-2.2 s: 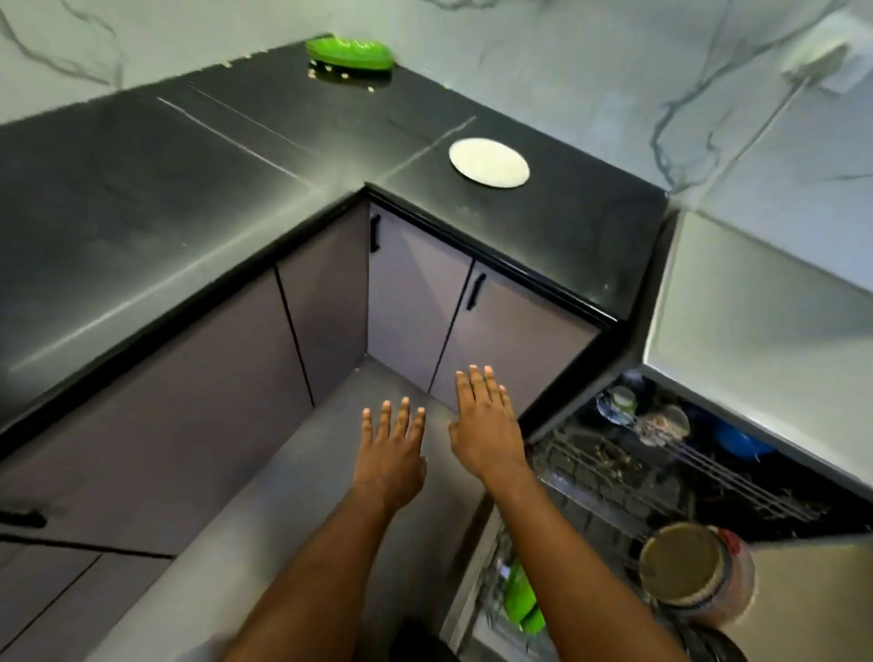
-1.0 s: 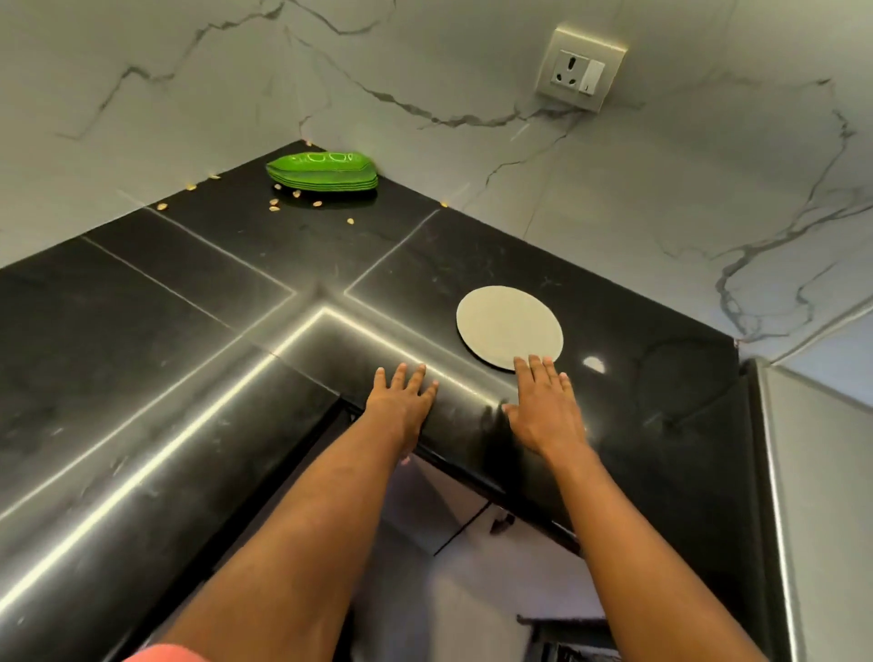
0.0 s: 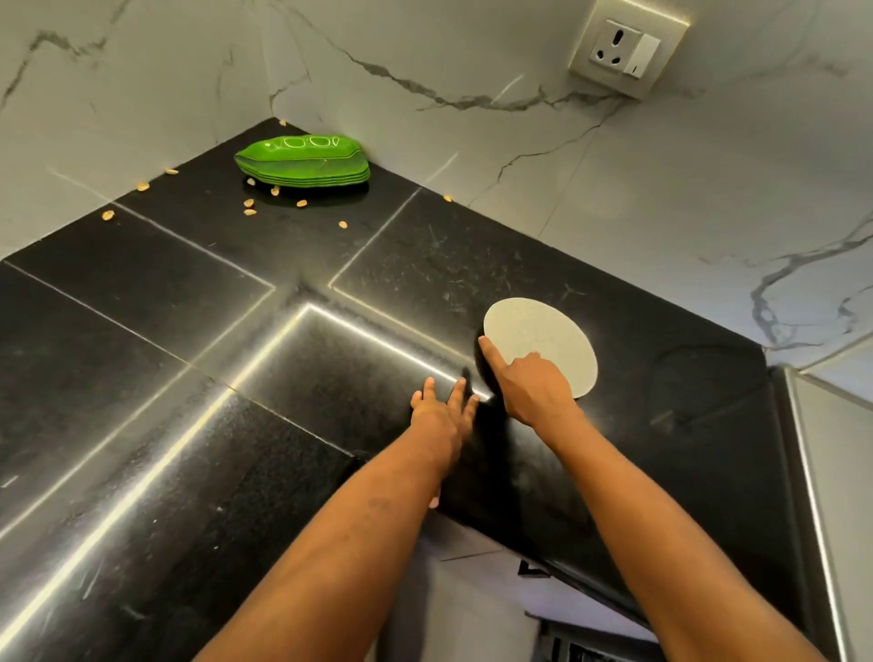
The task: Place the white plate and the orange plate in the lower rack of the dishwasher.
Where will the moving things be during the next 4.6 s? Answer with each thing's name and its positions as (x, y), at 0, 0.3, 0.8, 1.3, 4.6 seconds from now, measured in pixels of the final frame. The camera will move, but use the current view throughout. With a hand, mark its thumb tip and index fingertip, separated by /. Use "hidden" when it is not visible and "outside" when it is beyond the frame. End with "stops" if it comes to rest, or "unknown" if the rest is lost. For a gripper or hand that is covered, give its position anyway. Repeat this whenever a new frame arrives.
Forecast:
small round white plate: (542, 345) (587, 337) (653, 522) outside outside
left hand: (433, 488)/(472, 389) (430, 501)/(470, 392) (571, 600)/(555, 512) outside outside
right hand: (511, 381)/(483, 330) (603, 393)/(610, 357) (690, 606)/(687, 579) outside outside

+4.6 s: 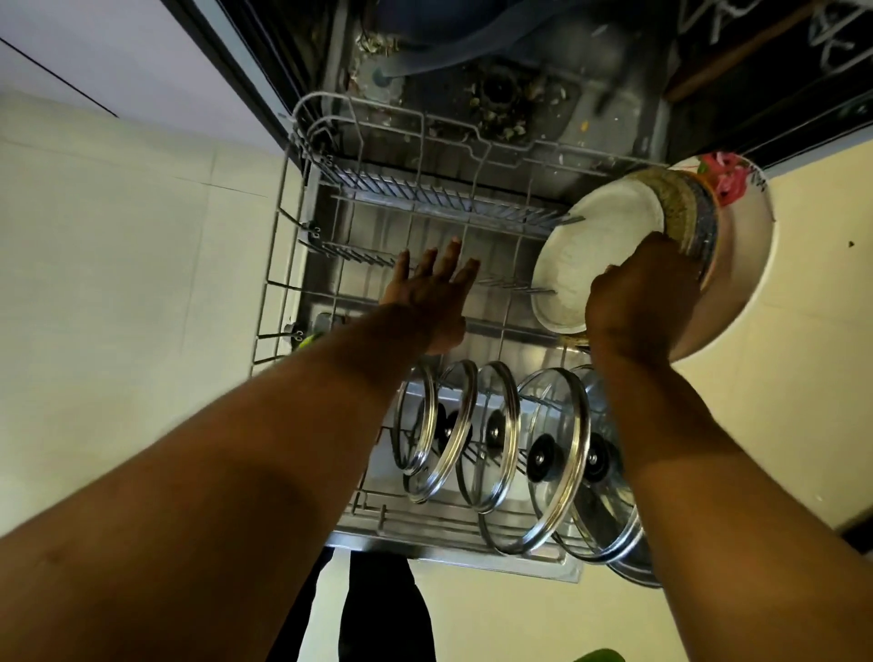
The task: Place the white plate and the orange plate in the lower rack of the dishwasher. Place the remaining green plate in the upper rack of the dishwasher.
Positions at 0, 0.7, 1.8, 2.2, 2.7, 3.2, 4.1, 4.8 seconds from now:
left hand: (455, 317)/(477, 246) outside unknown
right hand: (630, 270)/(653, 251) (152, 558)/(236, 416) unknown

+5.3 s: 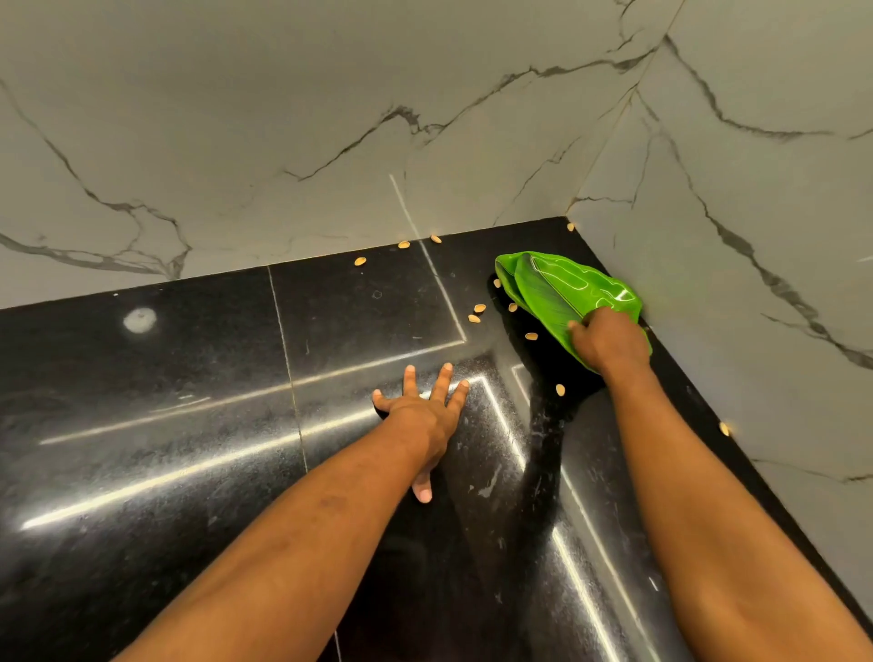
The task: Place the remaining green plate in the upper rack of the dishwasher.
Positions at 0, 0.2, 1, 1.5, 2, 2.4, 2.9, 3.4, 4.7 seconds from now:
green leaf-shaped plate: (576, 300) (571, 310) (540, 425) outside outside outside hidden outside outside
left hand: (421, 498)/(459, 381) (422, 499)/(458, 381) (424, 497)/(437, 388) outside/(363, 635) outside outside outside outside outside
right hand: (572, 324)/(588, 335) (522, 342)/(566, 344) (553, 504)/(534, 493) outside outside outside unknown

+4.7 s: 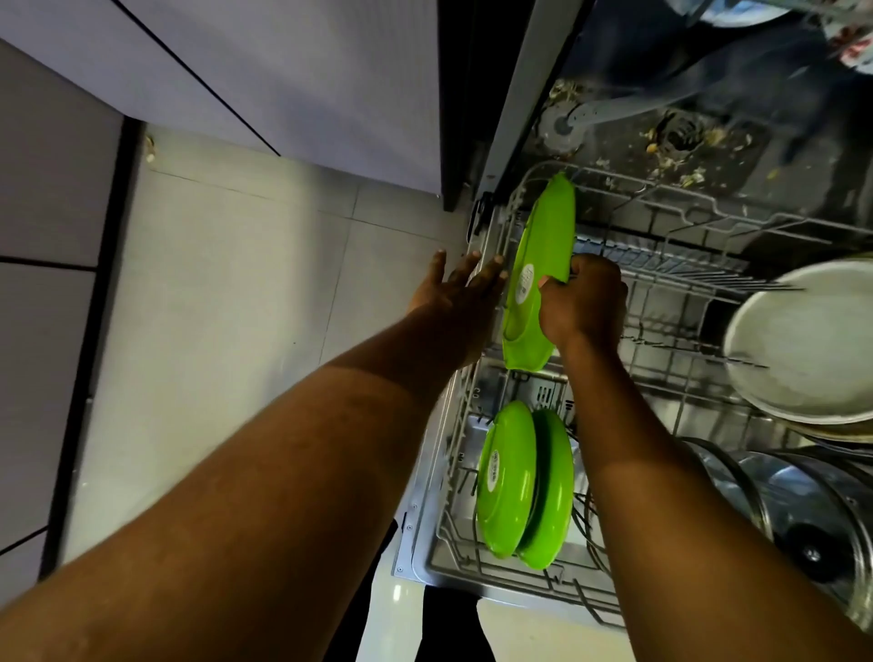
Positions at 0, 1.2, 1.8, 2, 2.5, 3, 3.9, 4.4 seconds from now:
green leaf-shaped plate: (539, 273) (553, 322) stops
left hand: (476, 331)/(506, 264) (401, 513)/(366, 354) unknown
right hand: (550, 275)/(552, 278) (440, 475)/(508, 352) unknown

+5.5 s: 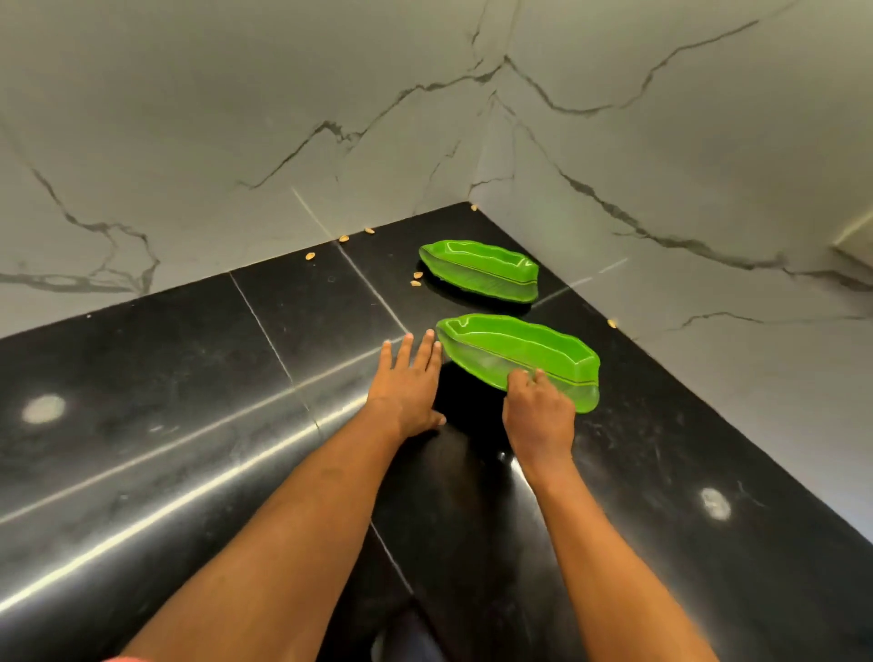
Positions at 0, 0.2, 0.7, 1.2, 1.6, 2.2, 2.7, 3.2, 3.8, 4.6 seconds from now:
green leaf-shaped plate: (520, 358) (539, 390) (580, 551) outside outside outside outside outside outside outside
left hand: (444, 416)/(433, 336) (460, 445)/(442, 363) (449, 578)/(426, 475) outside outside outside outside outside outside outside
right hand: (524, 402)/(517, 400) (550, 438)/(539, 441) (590, 626)/(571, 620) outside outside unknown

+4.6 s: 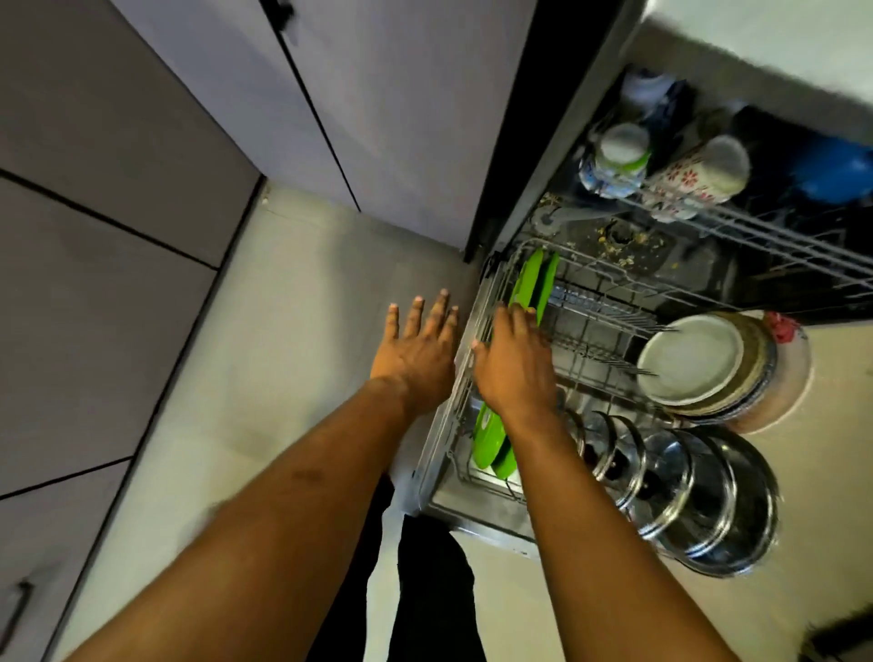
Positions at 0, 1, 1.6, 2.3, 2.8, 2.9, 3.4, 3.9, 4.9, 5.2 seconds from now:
left hand: (453, 356)/(453, 298) outside outside outside outside outside outside outside outside outside
right hand: (477, 336)/(506, 298) outside outside outside outside outside outside outside outside outside

